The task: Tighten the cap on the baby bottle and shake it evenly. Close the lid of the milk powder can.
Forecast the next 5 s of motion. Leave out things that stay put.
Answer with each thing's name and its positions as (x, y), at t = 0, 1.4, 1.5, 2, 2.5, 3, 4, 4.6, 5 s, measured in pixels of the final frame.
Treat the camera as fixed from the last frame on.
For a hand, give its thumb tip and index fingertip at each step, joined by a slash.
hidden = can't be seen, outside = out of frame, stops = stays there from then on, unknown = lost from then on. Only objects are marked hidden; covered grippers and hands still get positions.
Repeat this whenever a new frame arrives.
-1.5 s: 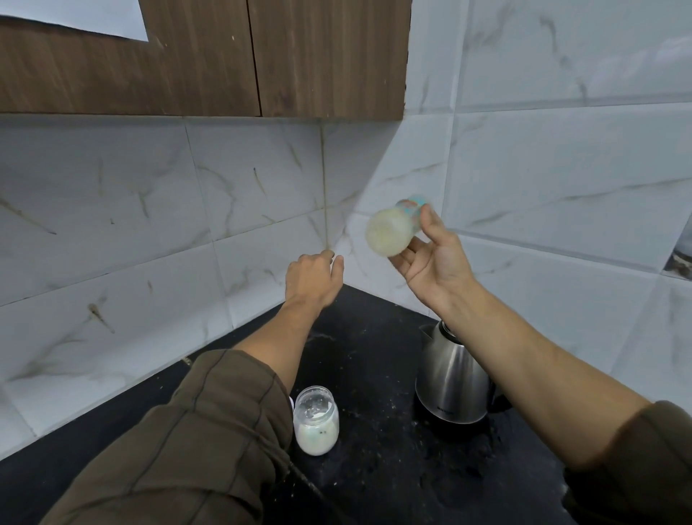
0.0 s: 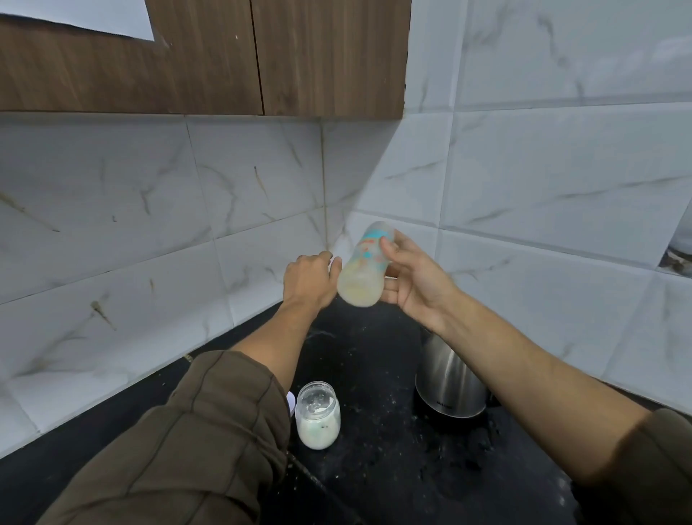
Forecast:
baby bottle with teal collar: (367, 265) (370, 269) (379, 248) (376, 254) (376, 261) (383, 249) (392, 396) (394, 400) (393, 389)
left hand: (335, 265)/(329, 262) (338, 265)/(330, 265) (337, 265)/(331, 266) (340, 266)/(333, 265) (343, 262)/(337, 260) (344, 262)/(339, 259) (349, 315)/(341, 321) (354, 320)/(345, 324) (351, 316)/(342, 320)
right hand: (379, 242)/(375, 233) (376, 257)/(371, 216) (385, 233)/(391, 203) (383, 239)/(389, 210) (385, 239)/(382, 220) (395, 230)/(387, 222) (385, 405)/(395, 371) (387, 411)/(399, 377) (378, 395)/(392, 350)

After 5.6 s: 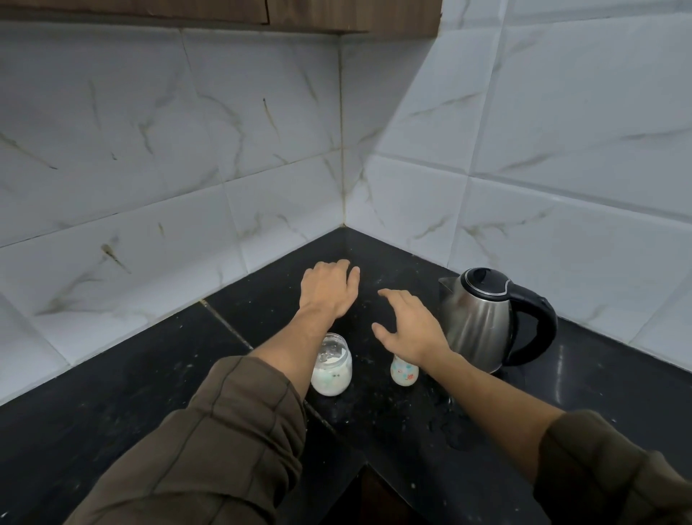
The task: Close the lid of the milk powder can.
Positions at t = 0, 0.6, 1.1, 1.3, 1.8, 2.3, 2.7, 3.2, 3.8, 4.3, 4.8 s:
round lavender lid: hidden (286, 352) (285, 351) (286, 351) (288, 305) (316, 311) (323, 342) (325, 347) stops
left hand: (354, 267)/(345, 270) (281, 285)/(275, 289) (256, 288)/(251, 294) (256, 288)/(251, 296) (264, 286)/(260, 298) (287, 319)/(285, 305) (317, 387)/(304, 343) (339, 379)/(319, 344) stops
right hand: (374, 324)/(381, 289) (301, 326)/(302, 310) (285, 364)/(287, 336) (284, 367)/(283, 337) (278, 324)/(287, 296) (309, 329)/(329, 313) (318, 364)/(323, 332) (319, 367)/(325, 333) (313, 364)/(336, 336) (315, 348)/(347, 342) (312, 339)/(343, 339)

